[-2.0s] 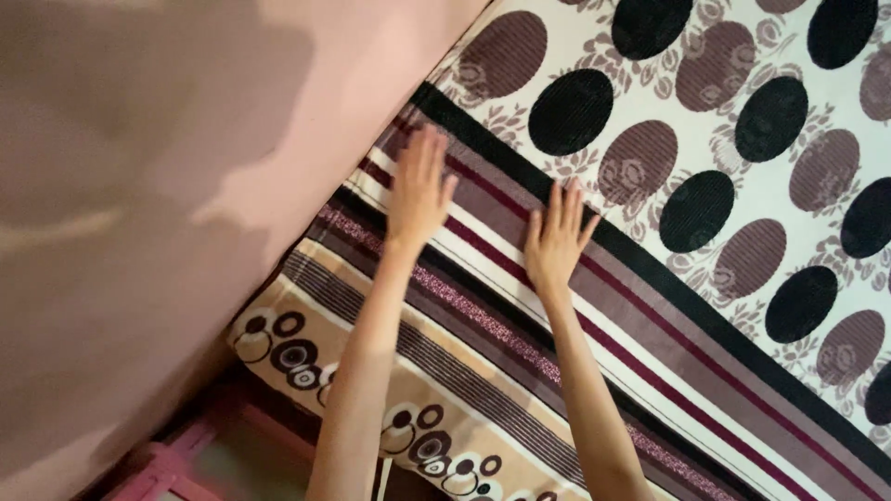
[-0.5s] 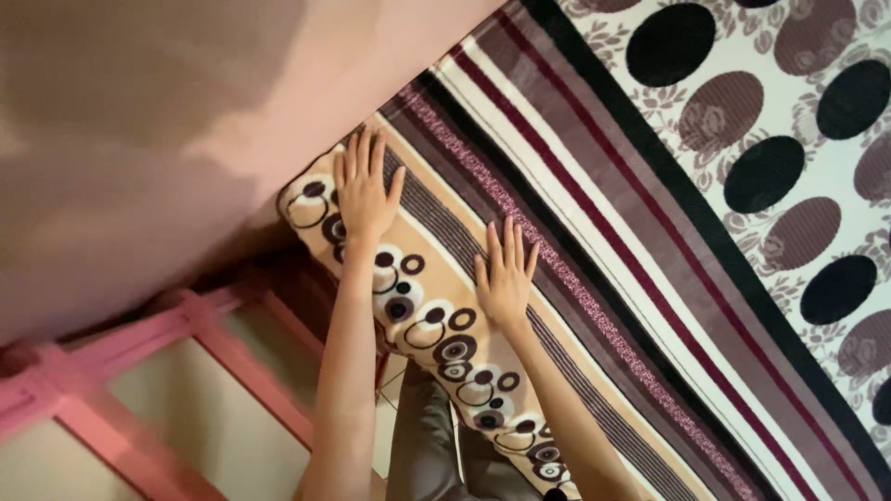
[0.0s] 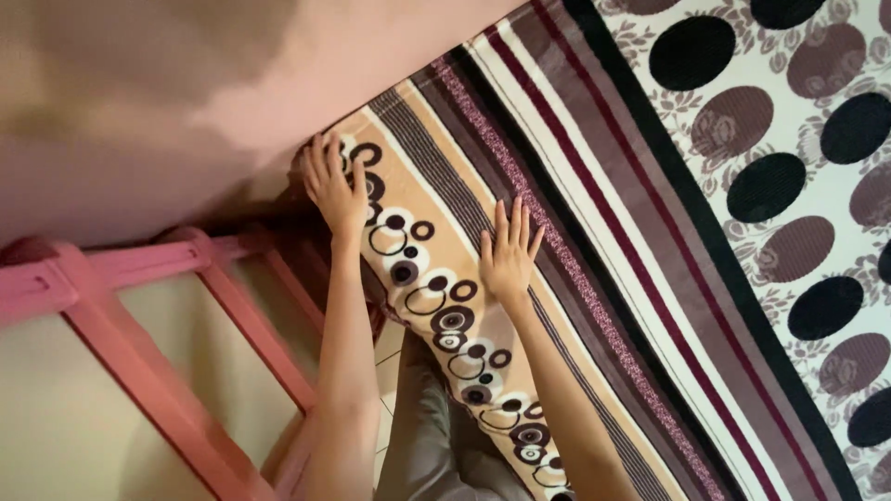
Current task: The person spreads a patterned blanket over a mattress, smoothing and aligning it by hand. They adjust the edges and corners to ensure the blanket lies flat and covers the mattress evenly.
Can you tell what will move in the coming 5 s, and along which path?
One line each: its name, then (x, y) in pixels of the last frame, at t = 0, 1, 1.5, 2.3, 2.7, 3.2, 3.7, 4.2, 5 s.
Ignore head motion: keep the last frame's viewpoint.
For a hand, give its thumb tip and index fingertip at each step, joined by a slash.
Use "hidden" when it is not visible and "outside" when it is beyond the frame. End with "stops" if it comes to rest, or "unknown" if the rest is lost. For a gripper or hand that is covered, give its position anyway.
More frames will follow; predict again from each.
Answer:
patterned blanket with ovals and stripes: (654, 230) (624, 301) (636, 350) (621, 368) (619, 402) (577, 379) (576, 363) (593, 386) (605, 408)
left hand: (360, 158)/(334, 135) (322, 222)/(312, 219) (349, 233)/(350, 231) (393, 296)/(394, 297) (477, 405)/(482, 397) (484, 435)/(479, 434) (481, 420)/(472, 423) (520, 468)/(515, 465) (526, 482)/(518, 476)
right hand: (481, 233)/(499, 201) (425, 348)/(423, 319) (454, 404)/(461, 380) (485, 428)/(492, 426) (510, 471)/(503, 464) (552, 499)/(523, 474) outside outside outside

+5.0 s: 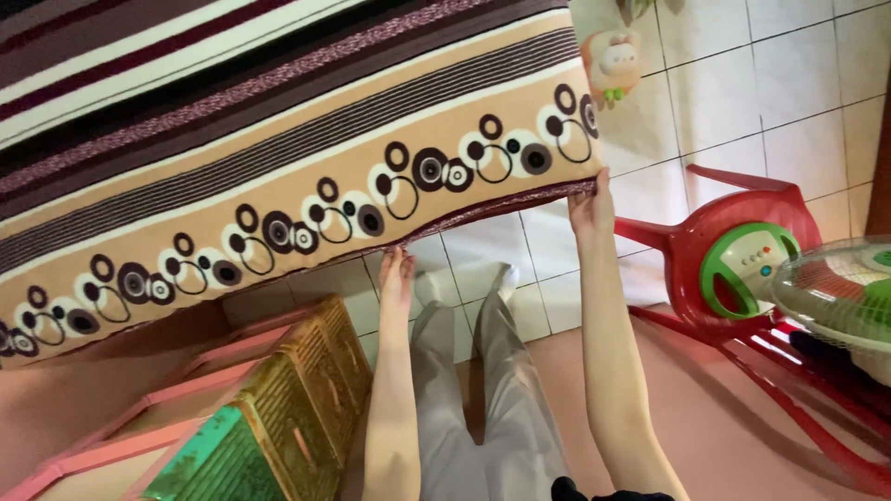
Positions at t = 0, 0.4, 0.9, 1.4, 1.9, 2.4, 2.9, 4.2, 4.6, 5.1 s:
patterned blanket with ovals and stripes: (292, 146) (302, 138) (348, 113) (336, 70) (206, 109) stops
left hand: (397, 244)/(398, 249) (387, 250)/(383, 259) (506, 146)/(476, 124) (568, 159)/(560, 142) (594, 13)/outside outside outside outside unknown
right hand: (606, 163)/(590, 166) (607, 161)/(602, 168) (606, 144)/(621, 130) (599, 122)/(608, 95) outside outside outside unknown

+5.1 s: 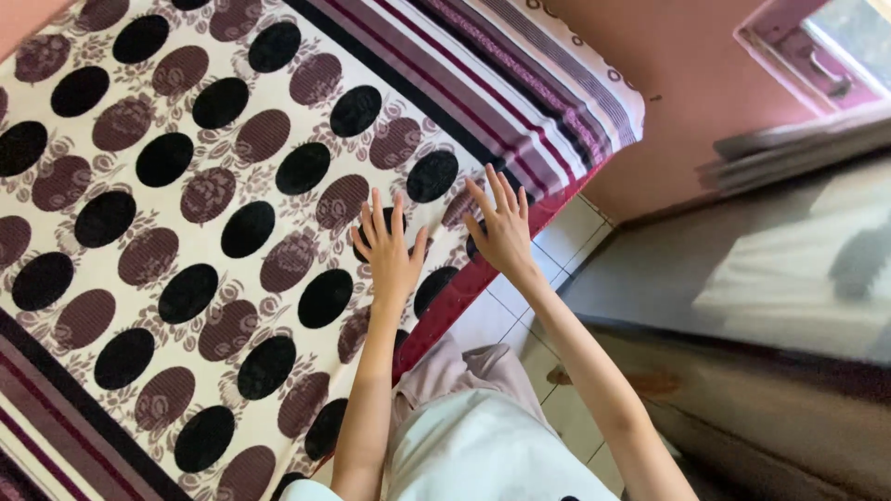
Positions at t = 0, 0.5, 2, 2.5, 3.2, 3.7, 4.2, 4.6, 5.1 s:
patterned blanket with ovals and stripes: (258, 216) (258, 216) (258, 216) (204, 64) (222, 76) (225, 73) (202, 63) (191, 67) (175, 54)
left hand: (425, 226)/(400, 193) (435, 204)/(403, 181) (246, 51)/(214, 49) (206, 25)/(183, 15) (219, 40)/(207, 28) (216, 34)/(208, 28) (210, 24)/(182, 21) (210, 26)/(185, 26) (215, 32)/(187, 27)
right hand: (464, 218)/(465, 179) (476, 167)/(470, 130) (264, 26)/(248, 0) outside (257, 12)/(259, 11) (243, 2)/(252, 8) outside outside outside

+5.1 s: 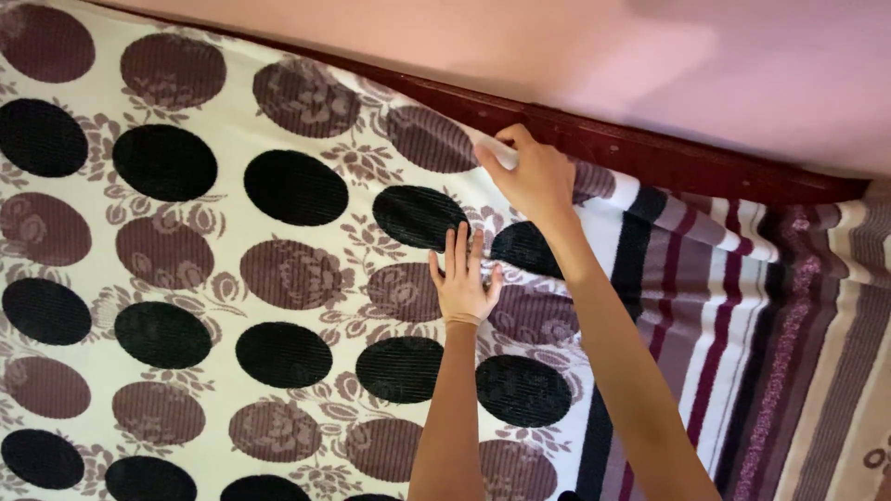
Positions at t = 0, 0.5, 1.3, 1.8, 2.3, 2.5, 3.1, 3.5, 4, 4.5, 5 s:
patterned blanket with ovals and stripes: (418, 292) (409, 297) (421, 300) (501, 313) (547, 316) (547, 313) (536, 331) (532, 344) (580, 348) (628, 337) (704, 343)
left hand: (499, 267)/(481, 232) (498, 267)/(480, 232) (496, 262)/(479, 230) (494, 262)/(473, 227) (495, 262)/(474, 227) (495, 263)/(475, 227) (532, 294)/(517, 253) (568, 329)/(566, 326) (685, 291)/(682, 264) (716, 264)/(727, 228) (710, 265)/(720, 230)
right hand: (477, 156)/(497, 148) (464, 169)/(462, 154) (491, 140)/(518, 102) (672, 205)/(686, 178) (712, 181)/(749, 160) (704, 181)/(737, 163) (648, 347)/(683, 323) (675, 346)/(675, 346) (763, 325)/(791, 303) (802, 303)/(801, 291) outside

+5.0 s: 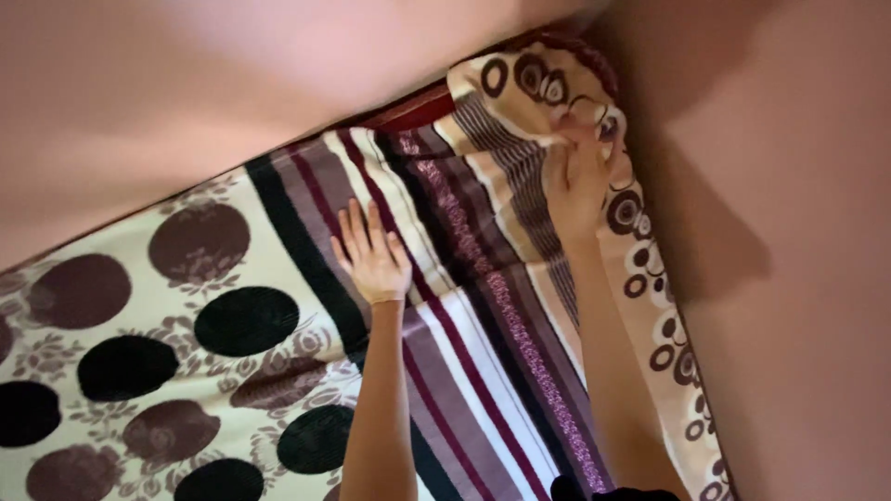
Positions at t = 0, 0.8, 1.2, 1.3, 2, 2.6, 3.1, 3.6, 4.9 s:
patterned blanket with ovals and stripes: (404, 313) (381, 312) (374, 312) (369, 315) (346, 335) (336, 326) (343, 329) (338, 326) (398, 315)
left hand: (391, 232)/(372, 201) (389, 233)/(370, 202) (392, 235)/(372, 203) (392, 236)/(372, 204) (308, 190)/(287, 183) (312, 183)/(291, 166) (310, 191)/(297, 184) (318, 190)/(299, 176) (324, 176)/(292, 154)
right hand: (556, 146)/(553, 135) (535, 72)/(543, 57) (397, 151)/(386, 136) (370, 156)/(358, 131) (359, 145)/(359, 141) (360, 138)/(365, 136) (354, 145)/(366, 146) (377, 145)/(370, 146) (597, 139)/(616, 115)

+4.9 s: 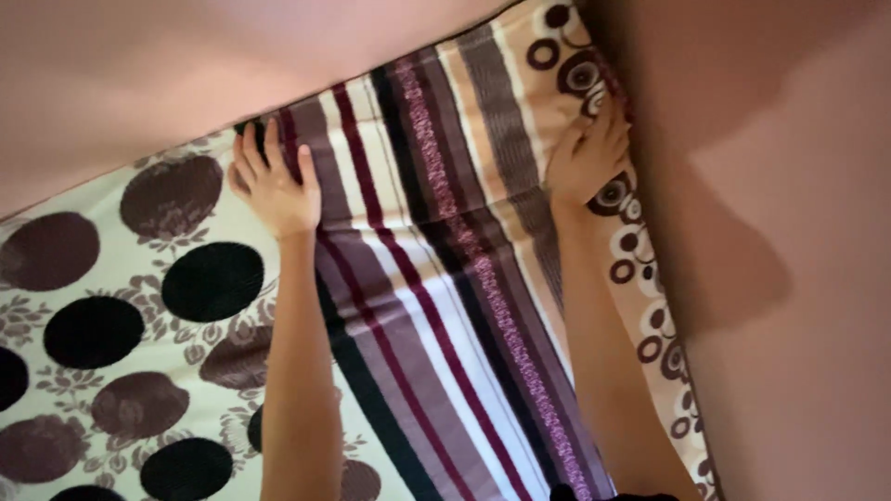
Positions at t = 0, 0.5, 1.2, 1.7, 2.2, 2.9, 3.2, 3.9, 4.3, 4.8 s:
patterned blanket with ovals and stripes: (376, 292) (404, 283) (414, 274) (405, 270) (409, 263) (409, 266) (413, 259) (409, 260) (404, 265) (399, 281)
left hand: (304, 145)/(272, 120) (481, 114)/(467, 73) (476, 146)/(462, 107) (468, 152)/(457, 110) (472, 147)/(457, 112) (470, 149)/(458, 114) (471, 148)/(458, 113) (472, 146)/(458, 108) (471, 147)/(460, 106) (482, 141)/(463, 101)
right hand: (587, 118)/(608, 94) (581, 122)/(608, 96) (580, 118)/(606, 95) (603, 102)/(606, 92) (622, 57)/(608, 26) (584, 45)/(575, 29) (575, 40)/(571, 21) (570, 60)/(580, 38) (540, 141)/(563, 107) (582, 123)/(613, 99)

